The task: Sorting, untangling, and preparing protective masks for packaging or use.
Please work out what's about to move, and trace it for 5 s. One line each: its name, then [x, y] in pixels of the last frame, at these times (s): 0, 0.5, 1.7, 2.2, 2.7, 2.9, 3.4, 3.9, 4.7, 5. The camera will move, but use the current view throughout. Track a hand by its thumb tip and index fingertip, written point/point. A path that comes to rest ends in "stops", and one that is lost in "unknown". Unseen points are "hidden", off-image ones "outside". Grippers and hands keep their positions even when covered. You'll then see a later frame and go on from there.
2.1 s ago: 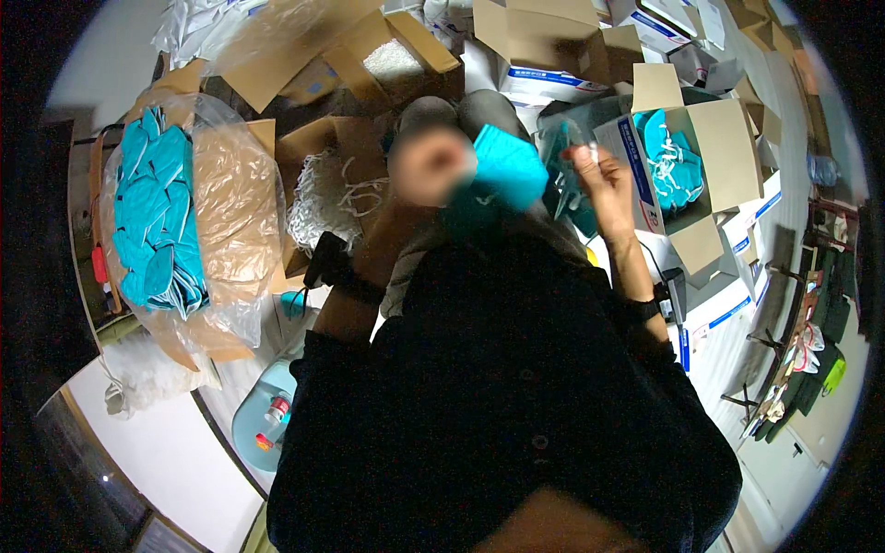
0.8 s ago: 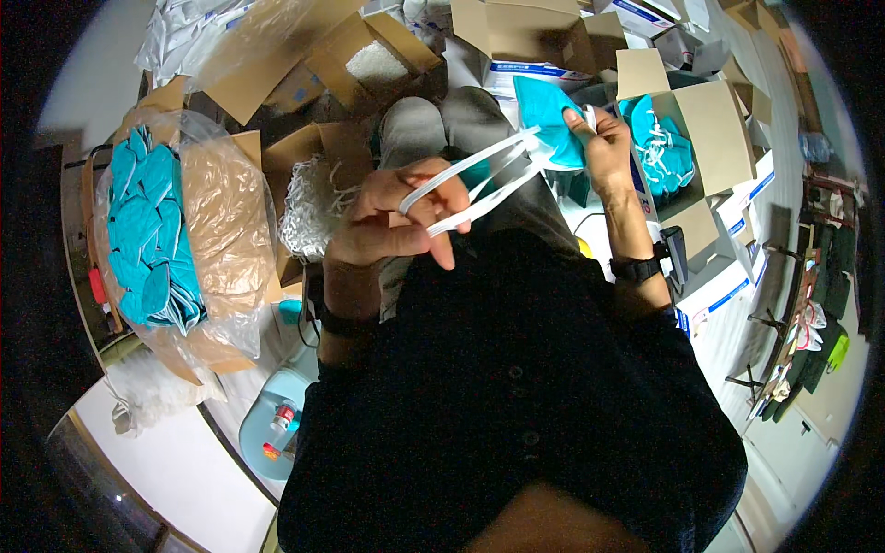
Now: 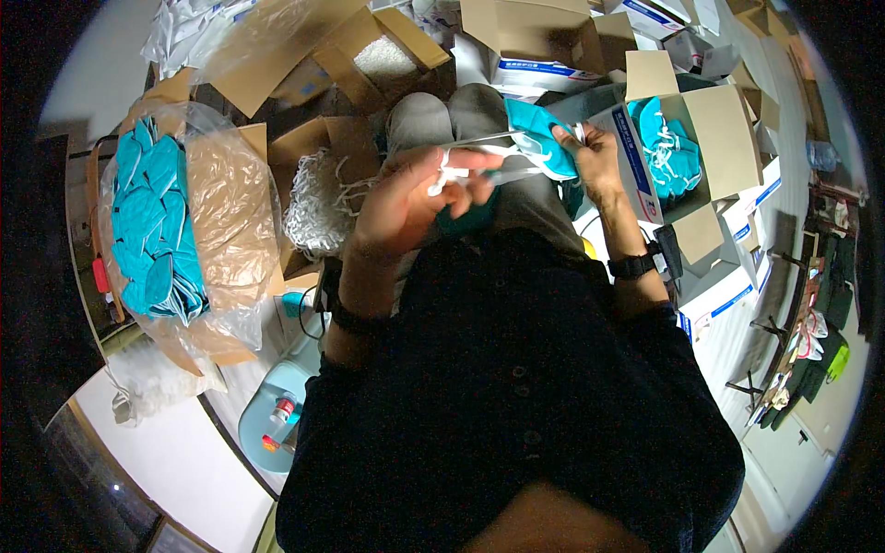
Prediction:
bunch of teal masks with white straps: hidden [539, 152] [515, 95] [535, 180] [557, 146] [545, 162] [526, 210] [511, 203] [572, 165] [548, 97]
teal folded mask: [467, 212] [467, 212] [467, 212] [467, 212] [467, 212] [464, 203] [470, 150] [490, 135] [484, 144] [471, 125]
left hand: [439, 152]/[485, 151] [496, 184]/[508, 205] [495, 215]/[495, 243] [453, 176]/[490, 176] [430, 177]/[431, 173] [453, 177]/[446, 167] [442, 146]/[446, 154] [483, 171]/[484, 159] [419, 140]/[454, 163] [458, 155]/[474, 178]
right hand: [555, 132]/[557, 144] [533, 109]/[512, 116] [561, 68]/[558, 67] [534, 160]/[545, 147] [613, 136]/[595, 151] [594, 129]/[588, 139] [512, 153]/[522, 158] [536, 116]/[534, 132] [599, 94]/[592, 108] [489, 155]/[476, 124]

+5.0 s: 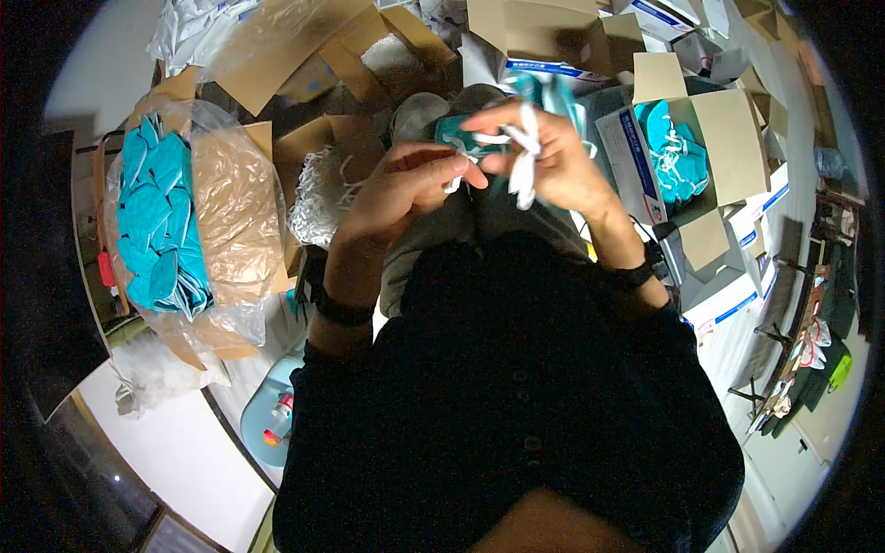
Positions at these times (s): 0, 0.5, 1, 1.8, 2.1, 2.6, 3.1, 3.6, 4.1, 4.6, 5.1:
bunch of teal masks with white straps: [550, 100] [513, 195] [499, 171] [495, 145] [462, 180] [463, 193] [474, 195] [444, 233] stops
teal folded mask: hidden hidden hidden hidden hidden hidden [430, 135] [417, 105] [463, 139] [418, 145] [387, 163]
left hand: [458, 159]/[475, 182] [477, 175]/[481, 203] [491, 172]/[487, 193] [439, 193]/[445, 203] [376, 172]/[384, 173] [350, 52]/[369, 61] [435, 147]/[422, 144] [396, 128]/[388, 124] [451, 159]/[439, 154] [428, 160]/[412, 146] [410, 184]/[395, 164]
right hand: [490, 159]/[477, 127] [492, 148]/[484, 152] [510, 109]/[512, 102] [565, 61]/[546, 53] [491, 176]/[485, 163] [489, 230]/[480, 206] [485, 229]/[464, 208] [461, 209]/[474, 184] [482, 162]/[474, 161] [458, 164]/[461, 154] [516, 121]/[519, 126]

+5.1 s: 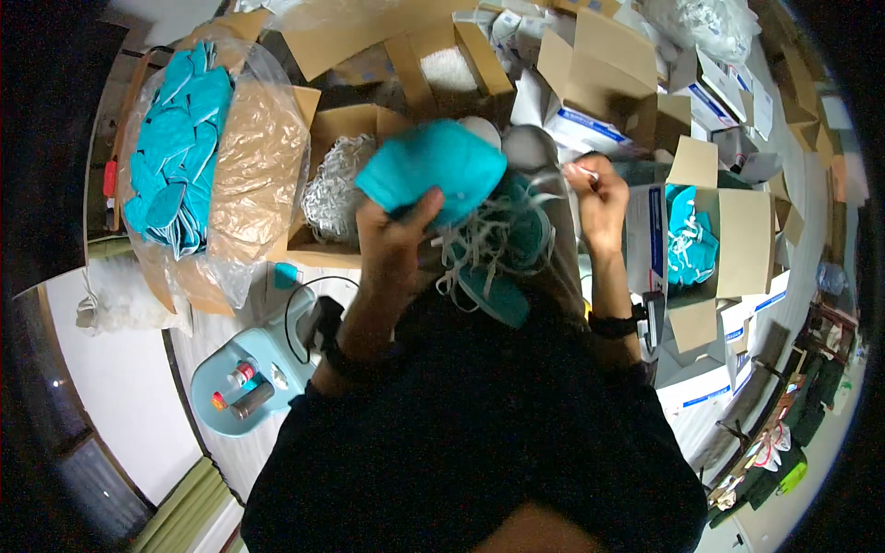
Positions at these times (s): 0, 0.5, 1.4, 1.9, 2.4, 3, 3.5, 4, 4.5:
teal folded mask: [431, 170] [487, 166] [449, 155] [353, 154] [447, 265] stops
teal folded mask: hidden hidden hidden hidden [453, 214] [450, 165] [467, 180] [440, 165] [465, 183]
left hand: [447, 197]/[437, 173] [475, 198]/[445, 158] [447, 186]/[447, 193] [336, 166]/[338, 161] [444, 211]/[433, 211] [431, 182]/[428, 182] [444, 212]/[438, 209] [445, 196]/[434, 187] [419, 202]/[428, 202]
right hand: [558, 168]/[559, 173] [491, 197]/[485, 184] [468, 208]/[475, 193] [536, 200]/[538, 192] [477, 216]/[474, 201] [469, 209]/[471, 196] [513, 184]/[514, 187] [474, 200]/[475, 197] [493, 187]/[491, 159]

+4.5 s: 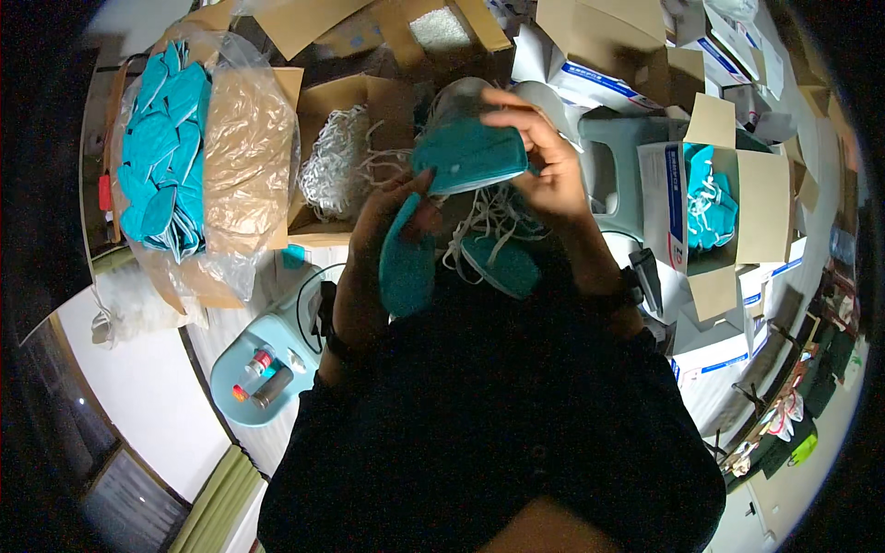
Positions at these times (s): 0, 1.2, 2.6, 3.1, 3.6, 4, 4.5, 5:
teal folded mask: [470, 155] [435, 136] [439, 312] [439, 312] hidden hidden hidden hidden
teal folded mask: [503, 264] [503, 264] [465, 224] [454, 210] [462, 245] [447, 237] [453, 266] [470, 281]
left hand: [420, 175]/[430, 173] [417, 173]/[414, 167] [455, 240]/[453, 257] [443, 227]/[431, 243] [433, 282]/[416, 283] [423, 264]/[441, 242] [430, 288]/[439, 270] [421, 284]/[421, 272]
right hand: [501, 153]/[497, 123] [461, 181]/[460, 170] [494, 243]/[495, 244] [476, 212]/[470, 192] [522, 191]/[523, 184] [477, 236]/[458, 215] [503, 193]/[499, 183] [457, 223]/[462, 216]

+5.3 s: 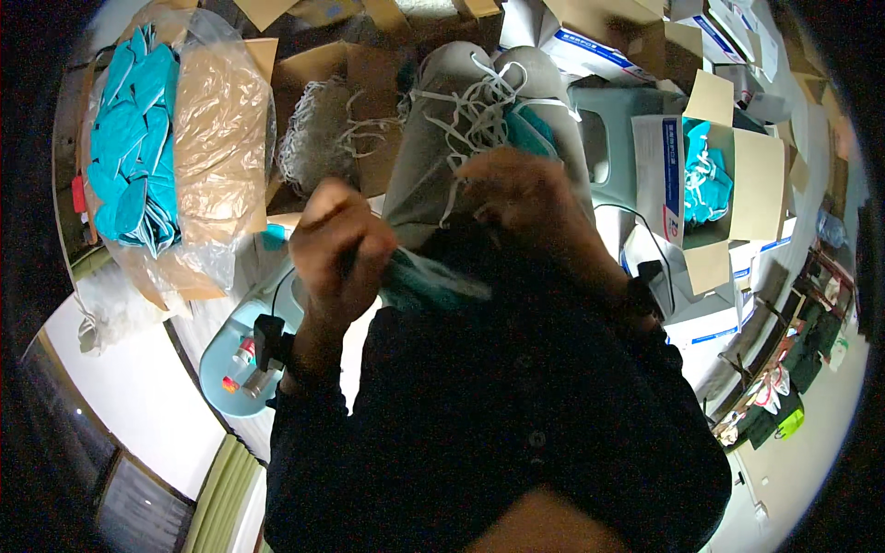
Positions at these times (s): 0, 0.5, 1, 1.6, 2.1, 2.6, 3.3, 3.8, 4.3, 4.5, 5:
teal folded mask: [431, 282] [475, 270] [475, 270] hidden hidden hidden hidden hidden hidden hidden hidden
teal folded mask: [530, 133] [530, 155] [510, 175] [406, 181] [418, 128] [345, 142] [438, 293] [438, 293] [438, 293] [438, 293] hidden
teal folded mask: hidden hidden hidden [552, 161] [552, 161] [552, 161] [453, 171] [450, 175] [377, 159] [365, 138] [400, 150]
left hand: [389, 223]/[380, 232] [510, 198]/[498, 185] [480, 195]/[463, 204] [363, 200]/[356, 203] [430, 167]/[415, 156] [321, 177]/[322, 181] [425, 198]/[412, 208] [425, 193]/[411, 210] [361, 188]/[361, 207] [367, 179]/[367, 185] [359, 178]/[359, 185]
right hand: [486, 187]/[489, 169] [557, 175]/[558, 170] [542, 159]/[545, 162] [636, 110]/[635, 109] [448, 177]/[457, 159] [535, 167]/[536, 175] [460, 139]/[459, 129] [470, 143]/[475, 141] [487, 115]/[487, 106] [421, 176]/[436, 163] [450, 210]/[450, 207]

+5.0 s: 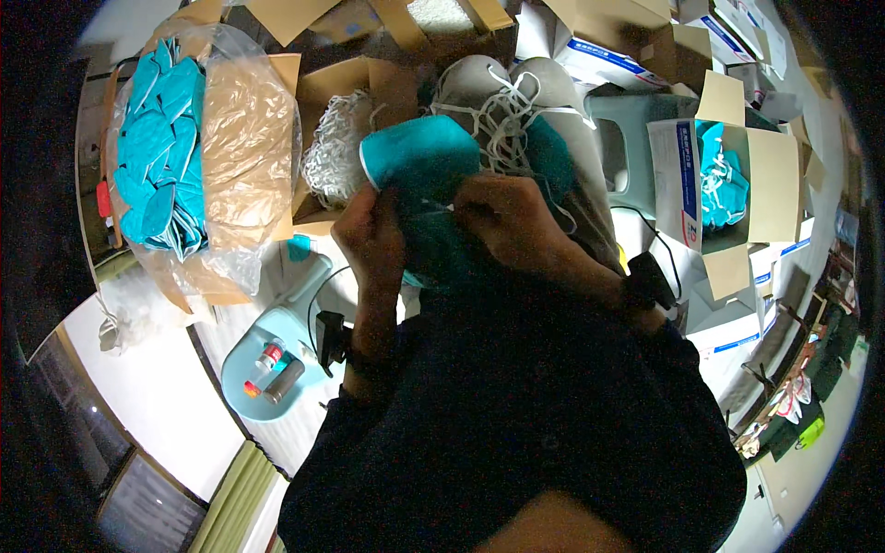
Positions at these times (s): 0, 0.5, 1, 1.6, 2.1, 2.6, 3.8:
teal folded mask: [419, 159] [386, 182] [444, 255] [444, 255] hidden hidden hidden
teal folded mask: [549, 155] [549, 155] [576, 176] [513, 117] [472, 117] [503, 116] [436, 136]
left hand: [381, 187]/[381, 194] [357, 173]/[364, 161] [443, 186]/[440, 183] [504, 169]/[495, 174] [488, 162]/[479, 161] [504, 155]/[493, 145] [456, 179]/[447, 160]
right hand: [468, 216]/[468, 213] [542, 165]/[549, 156] [598, 159]/[595, 143] [553, 127]/[559, 117] [514, 160]/[515, 153] [512, 162]/[511, 153] [487, 155]/[493, 156]

